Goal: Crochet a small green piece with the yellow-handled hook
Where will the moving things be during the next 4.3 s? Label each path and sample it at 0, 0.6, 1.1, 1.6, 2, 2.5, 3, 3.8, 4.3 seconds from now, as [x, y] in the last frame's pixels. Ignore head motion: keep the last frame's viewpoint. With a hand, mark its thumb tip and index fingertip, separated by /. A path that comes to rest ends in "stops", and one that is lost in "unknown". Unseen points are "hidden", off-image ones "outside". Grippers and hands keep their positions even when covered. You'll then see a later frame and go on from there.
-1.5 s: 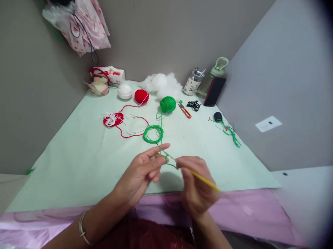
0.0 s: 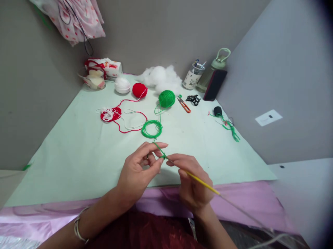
yellow-handled crochet hook: [201, 181] [209, 166] [179, 187] [197, 160] [198, 152] [201, 163] [202, 161] [182, 197] [201, 167]
left hand: [166, 158]/[167, 146] [166, 153]/[165, 141] [170, 154]/[168, 142] [170, 154]/[169, 144] [167, 155]/[170, 145] [170, 157]/[171, 147] [170, 158]/[167, 138] [167, 160]/[165, 139] [172, 159]/[170, 143]
right hand: [179, 171]/[170, 165] [188, 159]/[181, 158] [170, 165]/[165, 157] [178, 155]/[173, 154] [190, 150]/[182, 151] [178, 158]/[175, 157] [181, 156]/[176, 155] [168, 169]/[159, 164] [178, 158]/[171, 156]

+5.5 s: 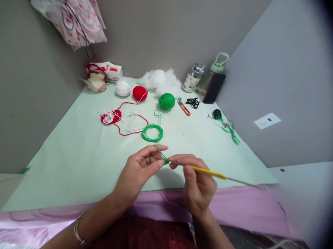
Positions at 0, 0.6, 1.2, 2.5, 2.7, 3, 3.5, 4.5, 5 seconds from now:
yellow-handled crochet hook: [208, 172] [205, 178] [200, 165] [206, 167] [201, 182] [174, 197] [199, 169] [198, 160] [193, 187]
right hand: [184, 165]/[175, 163] [180, 166]/[172, 162] [179, 158]/[172, 158] [184, 162]/[175, 160] [178, 169]/[169, 167] [168, 171]/[159, 164] [177, 161]/[169, 161] [181, 157]/[174, 157] [173, 172]/[164, 166]

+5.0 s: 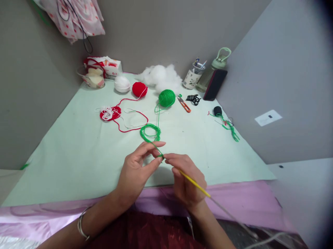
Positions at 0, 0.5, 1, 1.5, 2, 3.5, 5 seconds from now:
yellow-handled crochet hook: [194, 183] [201, 159] [206, 163] [198, 151] [188, 188] [197, 158] [181, 195]
loose coil of green yarn: [150, 133] [149, 135] [150, 136] [148, 136] [149, 136] [150, 142] [151, 143]
left hand: [164, 156]/[164, 144] [167, 155]/[165, 140] [163, 149]/[164, 143] [167, 156]/[166, 142] [169, 159]/[167, 141] [168, 156]/[171, 142] [169, 160]/[165, 142]
right hand: [174, 168]/[164, 162] [181, 155]/[174, 155] [182, 156]/[175, 154] [186, 150]/[176, 152] [170, 168]/[161, 161] [182, 154]/[176, 153] [166, 168]/[160, 162]

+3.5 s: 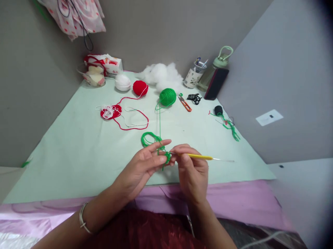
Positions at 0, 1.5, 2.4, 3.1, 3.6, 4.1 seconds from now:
yellow-handled crochet hook: [198, 157] [182, 193] [205, 160] [206, 164] [209, 164] [207, 159]
small green crochet piece: [168, 158] [165, 157] [162, 152] [164, 155] [166, 156] [166, 158]
right hand: [183, 152]/[177, 152] [167, 167]/[161, 160] [184, 154]/[178, 152] [184, 159]/[176, 155] [189, 159]/[180, 155] [190, 155]/[182, 154]

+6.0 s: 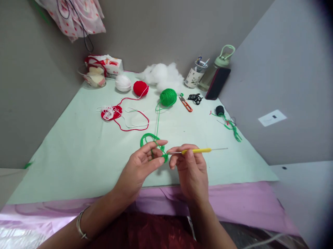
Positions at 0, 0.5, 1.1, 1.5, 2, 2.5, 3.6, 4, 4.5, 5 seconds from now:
yellow-handled crochet hook: [198, 151] [200, 151] [199, 178] [192, 179] [176, 190] [196, 162] [195, 154] [204, 176] [205, 179] [200, 186]
left hand: [167, 156]/[167, 143] [166, 156]/[168, 145] [160, 156]/[161, 144] [160, 153]/[162, 142] [166, 155]/[166, 142] [166, 160]/[166, 147] [164, 161]/[164, 143] stops
right hand: [189, 148]/[180, 150] [191, 150]/[181, 153] [175, 166]/[162, 163] [171, 163]/[163, 159] [169, 164]/[161, 158] [176, 156]/[169, 154] [184, 152]/[175, 154] [181, 167]/[171, 164] [182, 169]/[171, 167] [176, 171]/[166, 167]

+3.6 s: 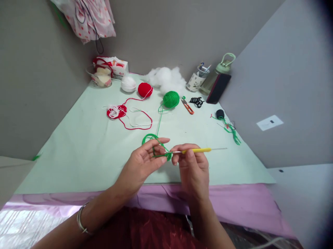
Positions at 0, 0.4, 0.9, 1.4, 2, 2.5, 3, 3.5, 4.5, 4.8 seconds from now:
yellow-handled crochet hook: [198, 150] [206, 170] [207, 173] [203, 179] [204, 160] [192, 175] [200, 156] [204, 157] [207, 162] [200, 163]
right hand: [188, 149]/[180, 150] [185, 162]/[176, 158] [185, 164]/[176, 161] [180, 166]/[171, 161] [184, 155]/[177, 153] [176, 159]/[170, 154] [181, 151]/[175, 149] [192, 154]/[183, 153] [185, 157]/[178, 153] [179, 157]/[172, 152]

